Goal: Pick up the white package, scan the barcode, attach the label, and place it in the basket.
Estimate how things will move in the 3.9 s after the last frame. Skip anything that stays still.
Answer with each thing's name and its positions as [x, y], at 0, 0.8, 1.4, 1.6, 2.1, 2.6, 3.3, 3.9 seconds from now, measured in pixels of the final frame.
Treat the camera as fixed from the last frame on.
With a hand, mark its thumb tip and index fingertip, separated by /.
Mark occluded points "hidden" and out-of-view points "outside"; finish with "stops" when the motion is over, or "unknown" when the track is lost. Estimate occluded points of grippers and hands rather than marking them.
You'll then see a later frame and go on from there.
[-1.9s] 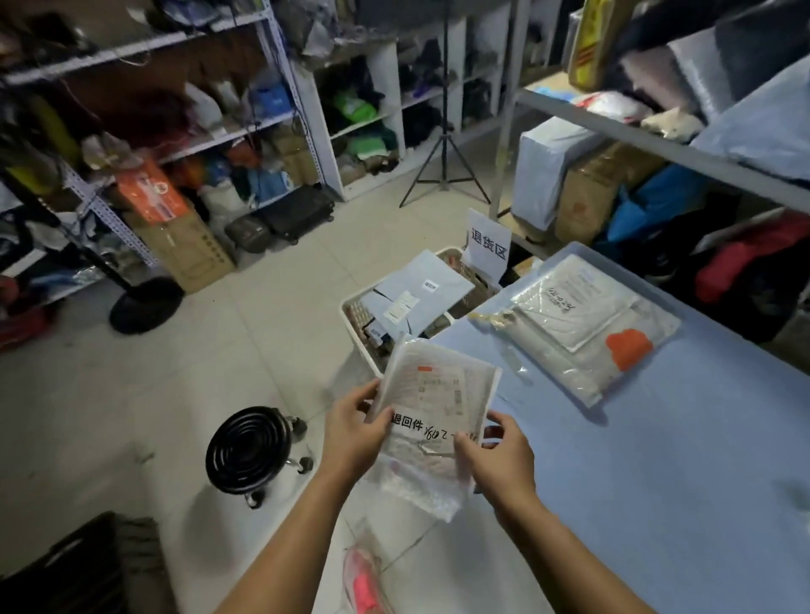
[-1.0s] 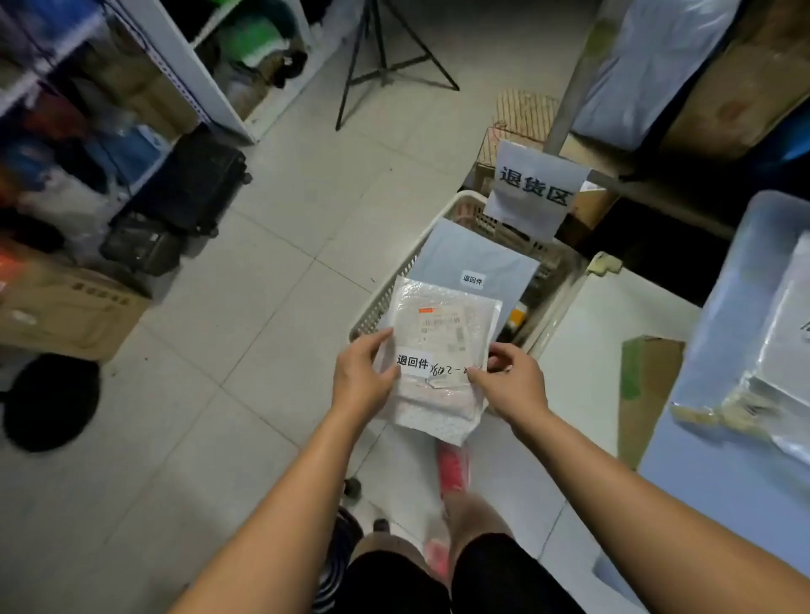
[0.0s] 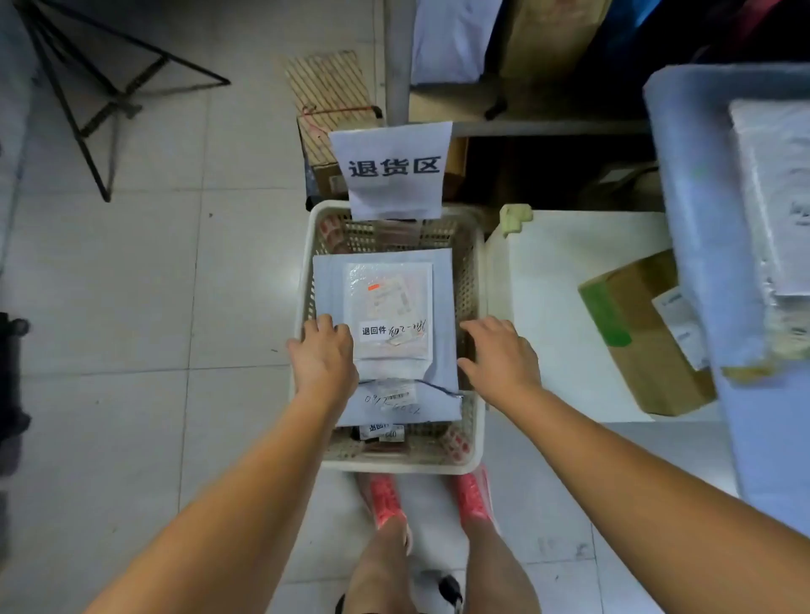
white package with handwritten numbers: [778, 196] [778, 196] [802, 202] outside outside outside outside outside
left hand: [342, 356]/[338, 337] outside outside/[806, 217] outside outside outside outside outside
right hand: [461, 354]/[462, 324] outside outside outside outside outside outside outside

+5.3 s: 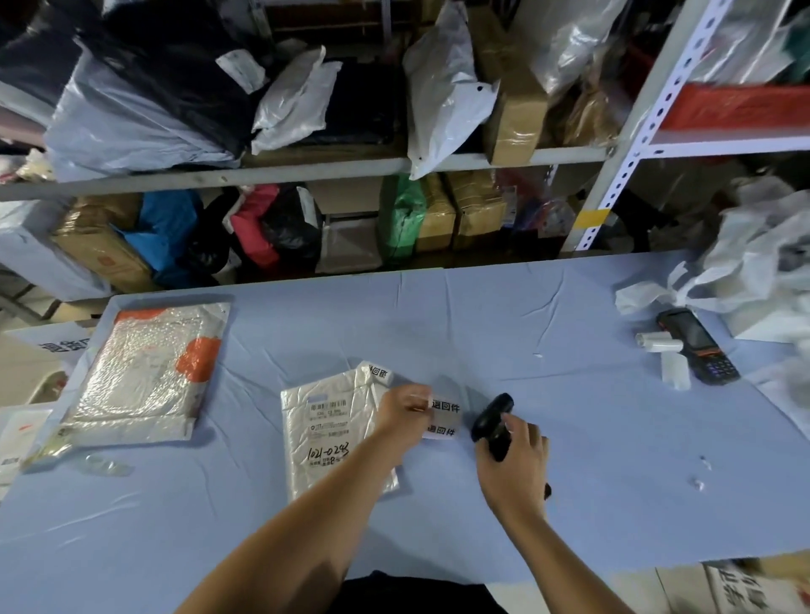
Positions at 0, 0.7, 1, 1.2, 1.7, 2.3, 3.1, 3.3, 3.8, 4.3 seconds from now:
strip of white printed labels: [428, 408] [402, 404] [400, 412] [403, 411] [407, 419] [421, 411] stops
small white return sticker: hidden hidden hidden [401, 400] [358, 407] [345, 436] [331, 474] [329, 476] [335, 482] [333, 490]
left hand: [426, 416]/[433, 391] [390, 408]/[398, 376] [405, 417]/[413, 396] [407, 417]/[414, 407] [373, 391]/[379, 396] [356, 446]/[339, 423] [314, 472]/[309, 460] [311, 474]/[309, 461] [311, 476]/[310, 479] [296, 475]/[294, 459]
right hand: [482, 441]/[500, 420] [408, 438]/[407, 439] [408, 422]/[403, 431] [416, 424]/[408, 423] [428, 429]/[423, 430] [352, 418]/[366, 397] [329, 467]/[333, 452] [327, 468]/[330, 455] [334, 473]/[339, 470] [358, 458]/[362, 442]

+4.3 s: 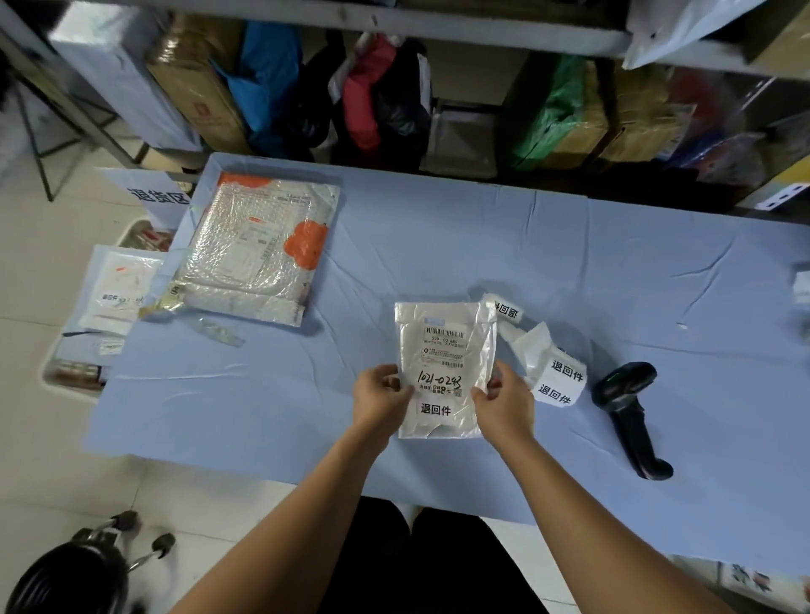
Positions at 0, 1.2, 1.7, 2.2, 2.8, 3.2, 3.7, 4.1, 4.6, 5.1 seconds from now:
white package with handwritten numbers: [444, 370] outside outside [109, 277] [116, 284] stops
large white and orange bubble package: [256, 249] [256, 249] [256, 249] [256, 249] [256, 249] [256, 249] [253, 248] [255, 256] [303, 329] [429, 376]
small white return sticker: [435, 410] outside outside [102, 304] stops
left hand: [409, 391]/[409, 374] outside outside [58, 289]/[59, 270] [4, 264]/[17, 252] [12, 247]/[32, 239] [173, 258]/[175, 238] [190, 277]/[187, 276] [239, 365]/[237, 338] [384, 426]/[381, 391]
right hand: [475, 390]/[480, 374] outside/[8, 417] [7, 337]/[19, 325] [105, 280]/[115, 274] [32, 265]/[54, 251] [96, 246]/[119, 236] [263, 278]/[294, 281] [254, 293]/[258, 283] [318, 362]/[317, 349] [487, 428]/[475, 410]

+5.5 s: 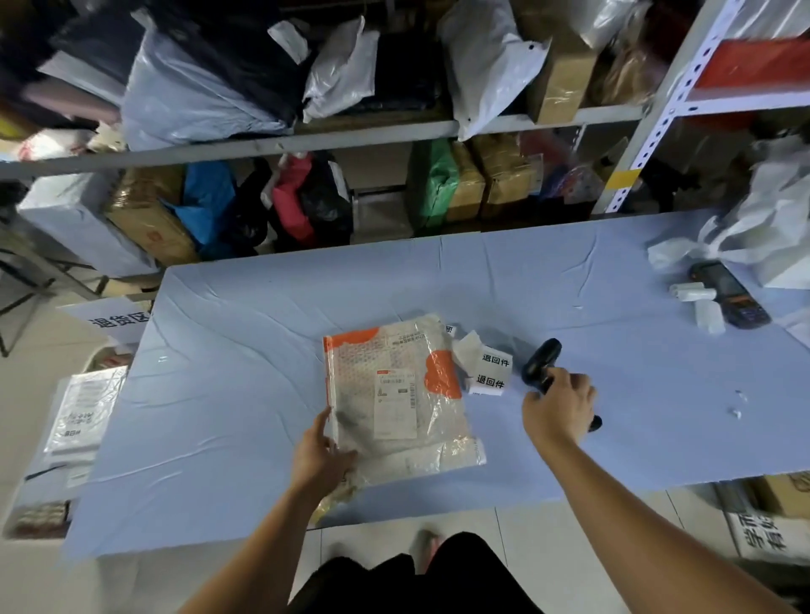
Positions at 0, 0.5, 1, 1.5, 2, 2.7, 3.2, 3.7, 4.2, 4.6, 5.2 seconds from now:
black handheld barcode scanner: [557, 382] [548, 380] [444, 412] [456, 416] [547, 394] [567, 387] [578, 388] stops
strip of white printed labels: [482, 363] [482, 363] [482, 363] [482, 363] [482, 363] [488, 352] [484, 353] [489, 363] [482, 360] [492, 348] [491, 351]
small white return sticker: hidden hidden hidden hidden hidden hidden [488, 329] [495, 341] [480, 330] [439, 298] [403, 326]
left hand: [356, 453]/[331, 406] [356, 446]/[341, 398] [358, 449]/[336, 399] [353, 446]/[336, 401] [415, 410]/[418, 397] [499, 362]/[501, 315] [492, 345]/[487, 312] [501, 330]/[504, 337] [483, 319]/[490, 327] [430, 293]/[434, 295] [389, 317]/[369, 306]
right hand: [539, 397]/[550, 378] [538, 396]/[546, 379] [423, 408]/[427, 425] [431, 410]/[434, 423] [533, 411]/[542, 391] [558, 374]/[563, 362] [511, 340]/[507, 333] [502, 331]/[497, 333] [493, 326]/[488, 332] [519, 330]/[529, 320] [415, 319]/[423, 300]

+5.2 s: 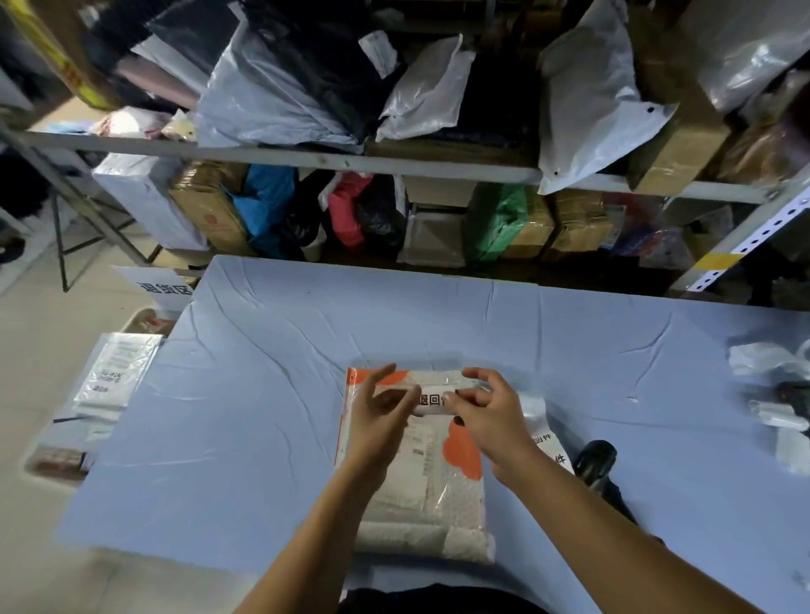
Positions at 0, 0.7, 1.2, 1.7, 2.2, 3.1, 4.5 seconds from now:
large white and orange bubble package: [415, 462] [415, 462] [411, 461] [389, 485] [140, 521] [9, 400] [112, 386]
small white return sticker: [433, 400] [413, 395] [405, 406] [383, 434] [116, 460] [6, 363] [115, 359]
left hand: [420, 389]/[401, 367] [399, 395]/[399, 394] [364, 452]/[340, 457] [335, 515]/[326, 494] [48, 578]/[38, 552] outside [70, 393]/[78, 375]
right hand: [447, 395]/[461, 375] [420, 408]/[421, 404] [438, 462]/[468, 442] [426, 491]/[430, 460] [182, 514]/[186, 479] [28, 398]/[34, 386] [117, 396]/[133, 389]

